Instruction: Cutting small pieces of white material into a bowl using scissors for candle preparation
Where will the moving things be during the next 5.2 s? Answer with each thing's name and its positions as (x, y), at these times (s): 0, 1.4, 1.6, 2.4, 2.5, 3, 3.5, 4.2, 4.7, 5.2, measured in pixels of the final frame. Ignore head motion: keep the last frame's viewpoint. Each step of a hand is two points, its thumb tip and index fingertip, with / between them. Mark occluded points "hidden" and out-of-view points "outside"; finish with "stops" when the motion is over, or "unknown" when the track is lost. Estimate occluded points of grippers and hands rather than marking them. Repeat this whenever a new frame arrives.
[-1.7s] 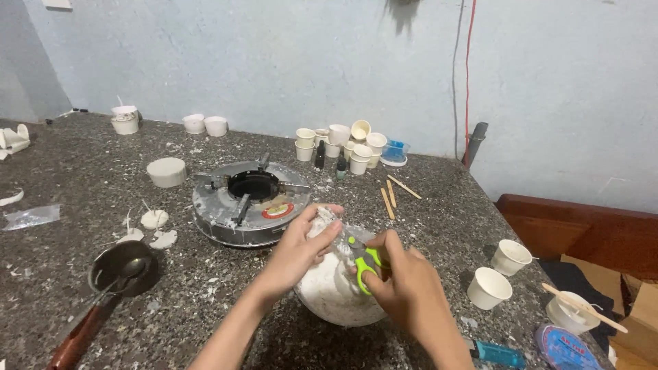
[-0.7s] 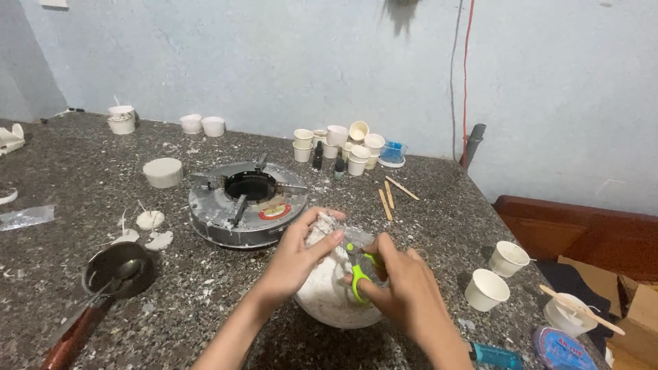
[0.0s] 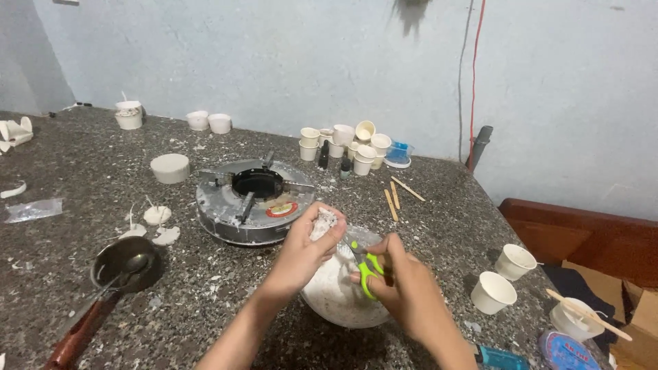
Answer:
left hand: (345, 221)/(346, 224) (349, 229)/(319, 206) (346, 227)/(346, 223) (355, 233)/(325, 207) (354, 234)/(324, 208) (350, 232)/(349, 227) (357, 234)/(353, 220) (351, 228)/(348, 212) (350, 227)/(351, 231) (347, 223)/(349, 220)
right hand: (360, 281)/(374, 264) (359, 280)/(378, 271) (368, 280)/(376, 265) (354, 279)/(381, 270) (354, 277)/(377, 265) (364, 281)/(378, 272) (356, 290)/(366, 267) (361, 294)/(383, 280) (360, 295)/(376, 283) (357, 289)/(366, 265)

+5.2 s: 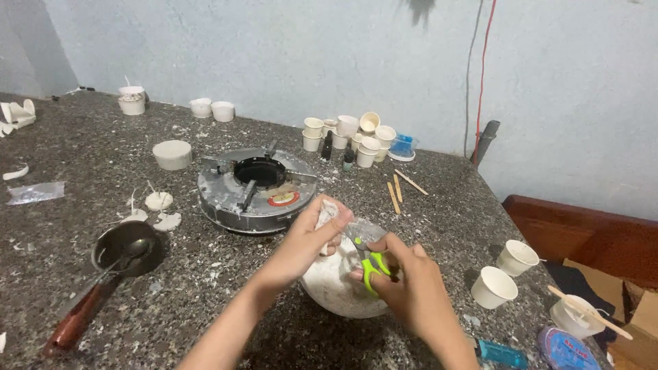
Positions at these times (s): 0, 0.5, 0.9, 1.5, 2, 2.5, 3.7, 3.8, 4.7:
white wax chunk: (327, 220) (330, 226) (333, 214) (336, 218) (340, 217) (340, 222) stops
left hand: (349, 212)/(351, 211) (320, 201)/(354, 194) (330, 200)/(348, 201) (331, 199)/(351, 187) (344, 209)/(351, 191) (354, 218)/(358, 199) (355, 226)/(345, 207) (356, 225)/(338, 198) (359, 223)/(360, 221)
right hand: (358, 280)/(367, 256) (371, 272)/(377, 254) (367, 277)/(381, 253) (352, 277)/(373, 257) (363, 278)/(378, 256) (368, 278)/(380, 256) (364, 284)/(373, 259) (358, 282)/(370, 260) (367, 283)/(372, 265)

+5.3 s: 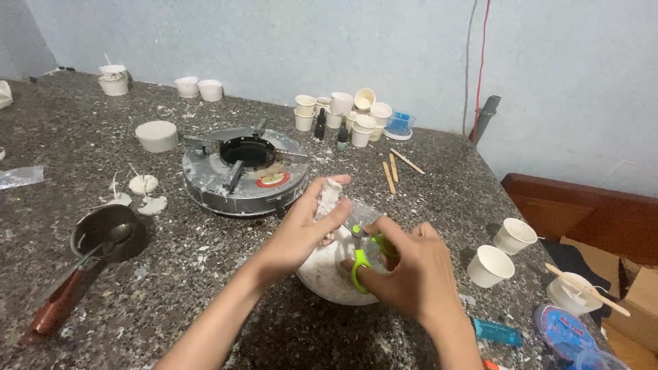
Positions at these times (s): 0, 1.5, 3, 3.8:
left hand: (350, 202)/(352, 178) (346, 211)/(340, 178) (355, 215)/(357, 203) (357, 216)/(324, 184)

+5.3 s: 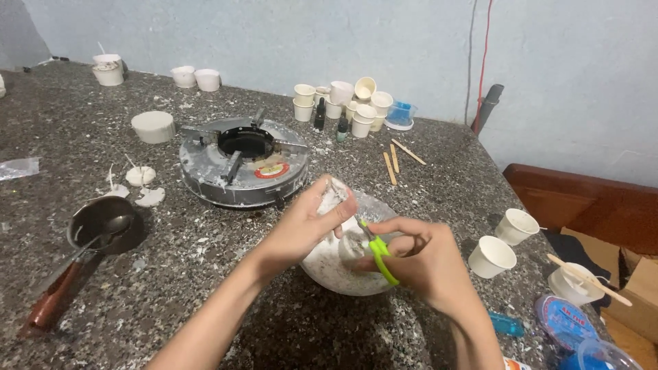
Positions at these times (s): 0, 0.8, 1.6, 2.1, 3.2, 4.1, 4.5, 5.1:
green-handled scissors: (374, 243) (391, 243) (384, 244) (384, 237) (366, 239) stops
left hand: (357, 202)/(328, 173) (359, 217)/(343, 219) (358, 226)/(370, 186) (355, 210)/(354, 174) (346, 200)/(332, 174) (349, 199)/(334, 173) stops
right hand: (364, 259)/(363, 241) (385, 252)/(381, 253) (366, 263)/(372, 243) (364, 256)/(375, 234) (356, 260)/(364, 235) (349, 257)/(366, 236) (355, 253)/(357, 240) (346, 253)/(366, 234)

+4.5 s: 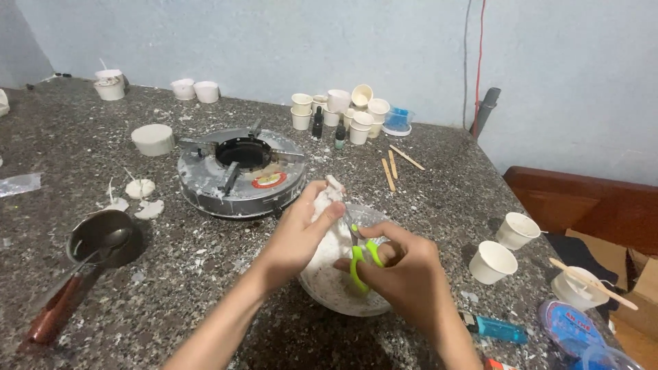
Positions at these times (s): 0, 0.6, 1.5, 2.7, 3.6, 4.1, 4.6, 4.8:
left hand: (342, 203)/(332, 182) (346, 204)/(328, 179) (345, 204)/(337, 186) (347, 204)/(336, 169) (354, 220)/(350, 186) (357, 218)/(338, 174) (361, 220)/(351, 185) (362, 220)/(341, 175)
right hand: (353, 262)/(354, 248) (344, 262)/(364, 242) (346, 266)/(356, 240) (345, 270)/(364, 247) (359, 270)/(359, 241) (354, 272)/(358, 242) (354, 275)/(368, 245) (359, 272)/(365, 242)

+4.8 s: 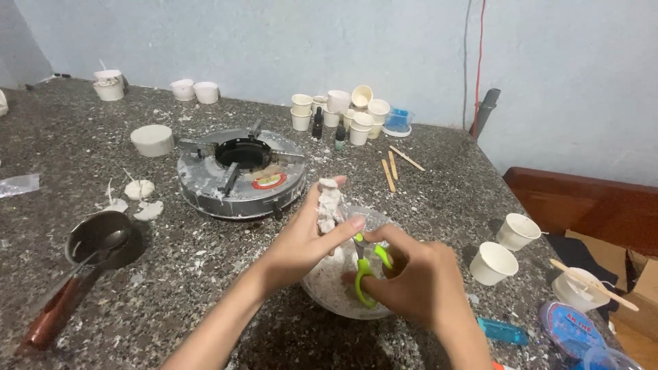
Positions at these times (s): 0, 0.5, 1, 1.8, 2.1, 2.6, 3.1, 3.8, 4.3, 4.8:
white wax chunk: (329, 205) (321, 197) (327, 201) (322, 194) (322, 194) (320, 196) (324, 193) (317, 193) (320, 196) (325, 198)
left hand: (364, 223)/(343, 177) (354, 211)/(342, 177) (358, 212)/(345, 180) (341, 197)/(309, 181) (345, 200)/(346, 187) (340, 197)/(341, 176) (347, 201)/(314, 173) (349, 202)/(347, 176) (357, 211)/(349, 178) (354, 207)/(346, 187)
right hand: (360, 275)/(366, 245) (356, 271)/(361, 239) (353, 276)/(366, 246) (357, 269)/(358, 235) (364, 271)/(357, 234) (361, 274)/(367, 244) (374, 266)/(361, 228) (366, 269)/(353, 229) (362, 275)/(359, 235) (362, 270)/(363, 230)

